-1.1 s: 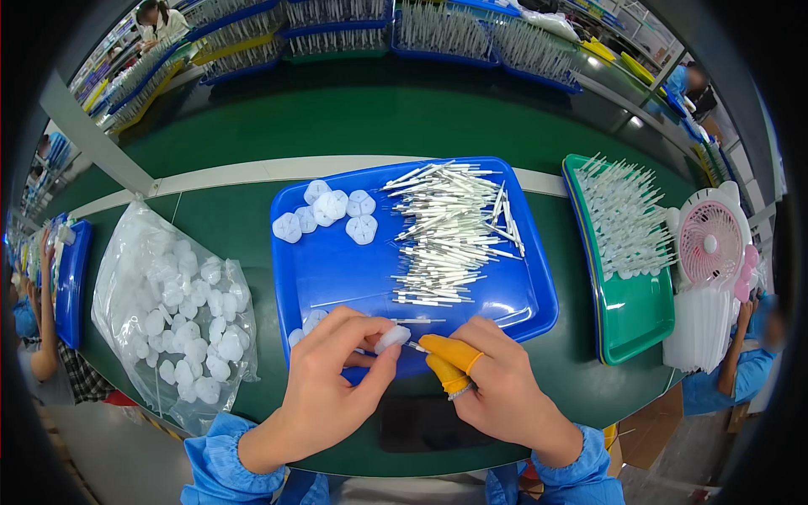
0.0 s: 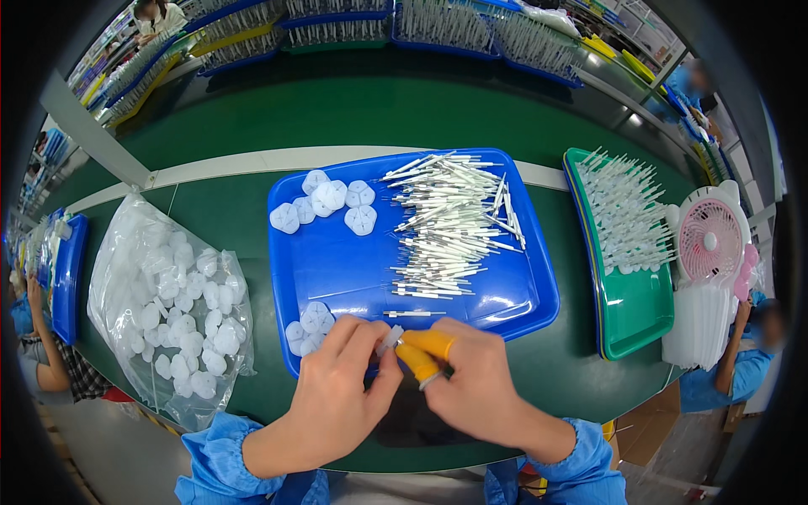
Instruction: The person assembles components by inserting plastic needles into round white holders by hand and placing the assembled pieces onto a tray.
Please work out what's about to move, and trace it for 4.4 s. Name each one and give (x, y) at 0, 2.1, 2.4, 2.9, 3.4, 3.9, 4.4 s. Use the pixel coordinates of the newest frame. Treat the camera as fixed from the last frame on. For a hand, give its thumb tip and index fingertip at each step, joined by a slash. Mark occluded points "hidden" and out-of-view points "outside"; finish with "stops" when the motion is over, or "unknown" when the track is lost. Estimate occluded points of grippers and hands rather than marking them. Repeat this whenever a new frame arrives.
round white plastic holder: (390, 340) (382, 331) (383, 333) (391, 338) (391, 343) (354, 306) (387, 331)
white plastic needle: (401, 345) (411, 351) (420, 360) (409, 352) (398, 343) (388, 334) (394, 380)
white plastic needle: (414, 313) (417, 350) (419, 340) (414, 343) (408, 349) (395, 326) (410, 373)
white plastic needle: hidden hidden hidden hidden hidden (410, 296) (416, 346)
left hand: (389, 359)/(389, 335) (387, 343)/(375, 334) (389, 344)/(378, 333) (397, 354)/(381, 343) (391, 358)/(389, 340) (354, 321)/(350, 303) (386, 342)/(382, 327)
right hand: (429, 366)/(409, 341) (449, 373)/(422, 339) (449, 367)/(423, 336) (440, 380)/(430, 352) (438, 380)/(420, 355) (437, 323)/(425, 303) (433, 367)/(412, 339)

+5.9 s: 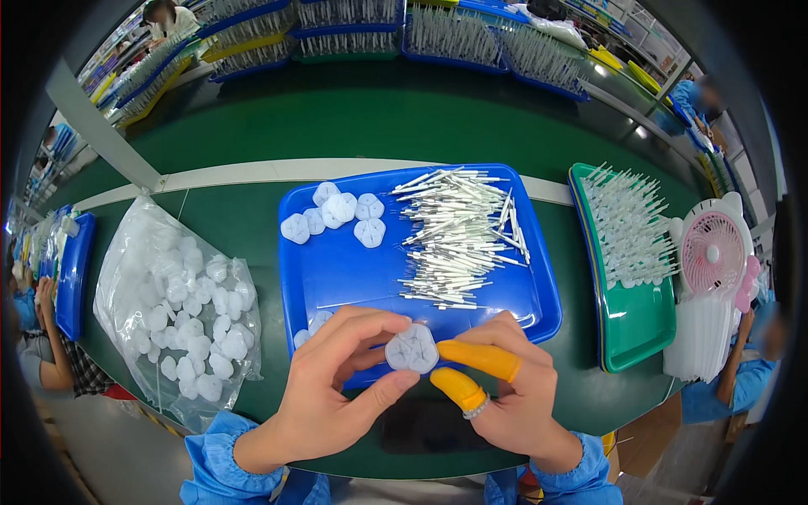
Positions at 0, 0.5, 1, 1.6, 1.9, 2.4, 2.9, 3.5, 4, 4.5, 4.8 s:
round white plastic holder: (412, 350) (412, 351) (417, 357) (421, 364) (422, 361) (420, 356) (427, 367) (619, 303) (620, 290) stops
round white plastic holder: hidden hidden hidden hidden hidden hidden hidden (320, 323) (336, 319) (373, 331) (395, 341)
white plastic needle: hidden hidden hidden hidden hidden hidden hidden hidden hidden (441, 324) (413, 358)
left hand: (413, 375)/(409, 319) (413, 379)/(412, 324) (415, 382)/(413, 325) (419, 390)/(425, 332) (418, 386)/(424, 329) (417, 384)/(420, 322) (425, 394)/(430, 330) (324, 333)/(316, 313) (342, 321)/(335, 304) (367, 335)/(369, 321) (393, 353)/(394, 334)
right hand: (449, 375)/(438, 347) (464, 393)/(437, 361) (472, 395)/(442, 359) (469, 399)/(446, 370) (474, 400)/(450, 366) (462, 411)/(430, 382) (467, 383)/(466, 353) (637, 298)/(638, 285) (523, 329)/(530, 307) (467, 347)/(458, 326) (441, 385)/(422, 356)

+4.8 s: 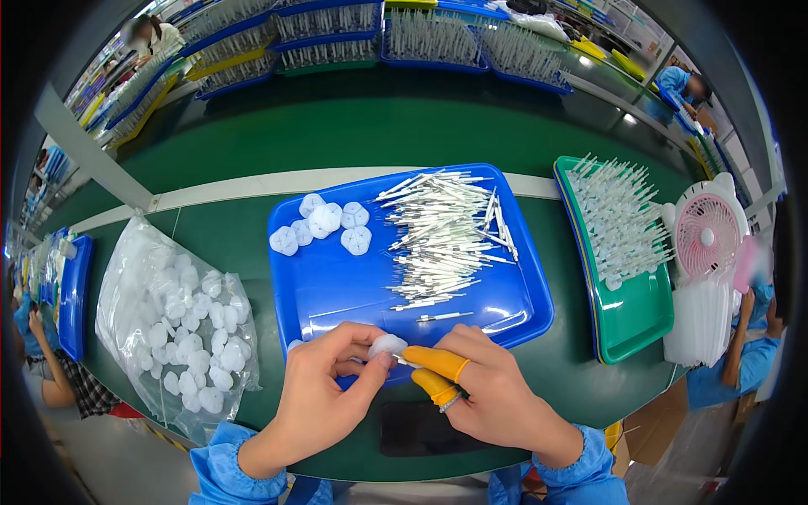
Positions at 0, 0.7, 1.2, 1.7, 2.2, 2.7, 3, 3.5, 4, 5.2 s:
round white plastic holder: (388, 346) (378, 345) (384, 352) (388, 361) (368, 334) (384, 349) (383, 349) (386, 357) (351, 322) (381, 349)
white plastic needle: (407, 362) (413, 351) (406, 356) (403, 364) (393, 368) (409, 387) (409, 359) (393, 357) (376, 355) (408, 386)
white plastic needle: (446, 316) (446, 316) (446, 316) (446, 316) (437, 324) (401, 363) (412, 350) (399, 359) (377, 350) (411, 368)
white plastic needle: hidden hidden hidden hidden hidden hidden hidden hidden (408, 305) (409, 354)
left hand: (386, 358)/(387, 339) (379, 355)/(370, 346) (387, 366)/(377, 355) (388, 371)/(385, 356) (363, 347)/(364, 332) (382, 361)/(383, 342) (385, 363)/(379, 349) (388, 369)/(383, 353) (351, 338)/(345, 321) (382, 361)/(371, 351)
right hand: (436, 388)/(414, 360) (446, 393)/(429, 359) (436, 382)/(413, 352) (430, 387)/(411, 361) (464, 334)/(454, 317) (446, 385)/(409, 362) (453, 387)/(426, 354) (431, 389)/(416, 367) (439, 336)/(433, 322) (444, 382)/(416, 351)

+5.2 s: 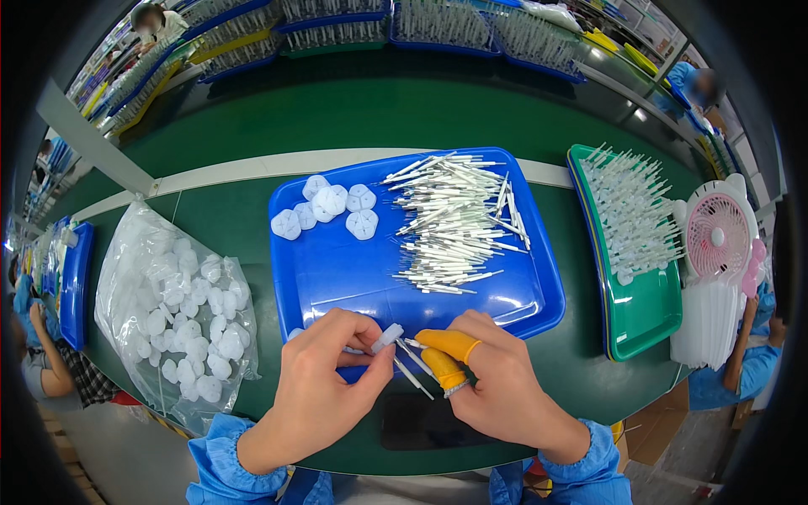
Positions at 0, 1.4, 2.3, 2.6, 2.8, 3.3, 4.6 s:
round white plastic holder: (386, 338) (395, 350) (404, 350) (406, 350) (410, 355) (417, 360) (409, 384)
left hand: (387, 350)/(376, 340) (394, 365)/(393, 346) (414, 378)/(405, 320) (416, 378)/(406, 316) (419, 380)/(410, 320) (423, 385)/(422, 325) (420, 416)/(414, 339)
right hand: (451, 374)/(422, 341) (431, 386)/(413, 359) (464, 392)/(434, 358) (470, 393)/(441, 363) (471, 395)/(437, 359) (470, 399)/(427, 365) (443, 410)/(428, 373)

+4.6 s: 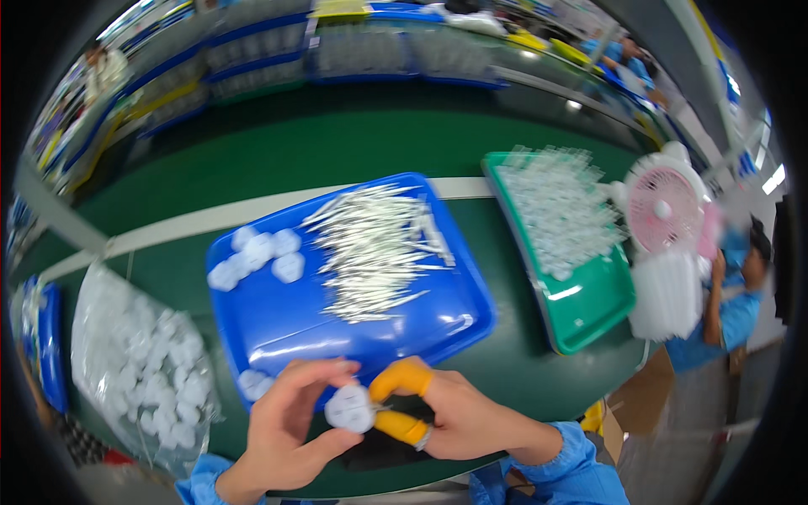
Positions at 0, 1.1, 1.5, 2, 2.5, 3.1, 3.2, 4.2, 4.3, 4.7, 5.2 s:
round white plastic holder: (351, 409) (295, 362) (307, 359) (323, 361) (330, 366) (334, 368) (331, 366) (333, 380) (338, 378) (338, 379) (319, 361)
white plastic needle: hidden hidden hidden (401, 329) (353, 380) (357, 378) (356, 378) (349, 382) (352, 380) (352, 382) (348, 389)
left hand: (365, 437)/(343, 368) (300, 369)/(293, 355) (313, 367)/(306, 352) (329, 371)/(321, 357) (332, 375)/(330, 357) (334, 378)/(336, 358) (331, 376)/(333, 356) (339, 391)/(330, 375) (341, 391)/(334, 375) (340, 391)/(334, 376) (323, 375)/(320, 360)
right hand: (392, 429)/(368, 397) (417, 340)/(408, 319) (415, 337)/(398, 317) (432, 344)/(411, 327) (396, 408)/(368, 386) (397, 406)/(358, 377) (397, 405)/(359, 377) (381, 401)/(358, 380) (382, 398)/(358, 378) (385, 404)/(364, 386) (411, 349)/(399, 334)

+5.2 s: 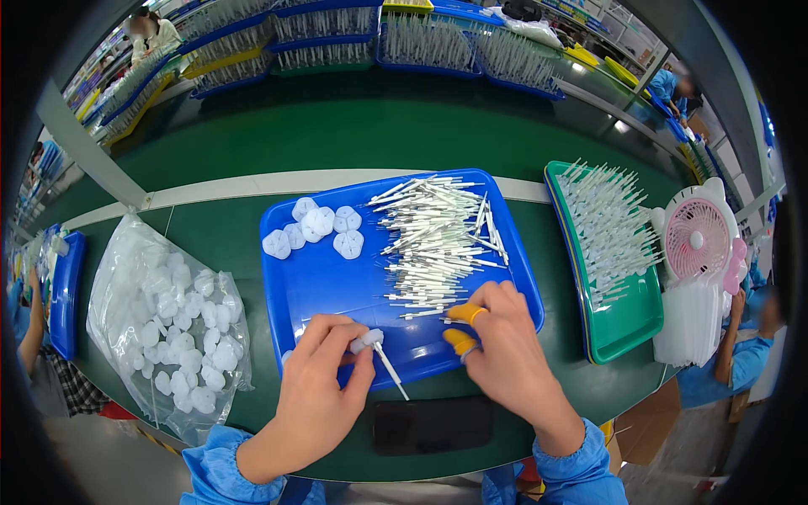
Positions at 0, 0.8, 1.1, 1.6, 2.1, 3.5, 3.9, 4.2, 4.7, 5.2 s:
round white plastic holder: (366, 340) (380, 353) (381, 358) (382, 362) (369, 340) (380, 360) (386, 355) (395, 361) stops
white plastic needle: (391, 371) (407, 369) (405, 369) (402, 368) (399, 367) (402, 393) hidden hidden hidden hidden
white plastic needle: (454, 321) (405, 358) (400, 360) (396, 367) (402, 365) hidden hidden hidden hidden hidden
white plastic needle: (495, 312) (495, 312) (495, 312) (495, 312) (494, 311) (395, 365) (397, 358) hidden hidden hidden
left hand: (367, 354)/(367, 338) (383, 365)/(375, 351) (387, 371)/(372, 361) (382, 374)/(377, 357) (364, 352)/(367, 338) (380, 371)/(376, 353) (390, 375)/(384, 348) (403, 388)/(396, 330) stops
right hand: (457, 340)/(449, 323) (440, 390)/(414, 355) (431, 395)/(414, 364) (425, 398)/(408, 371) (493, 323)/(492, 302) (421, 387)/(404, 363) (425, 387)/(407, 361) (443, 382)/(424, 349) (450, 402)/(418, 372) (454, 407)/(424, 381)

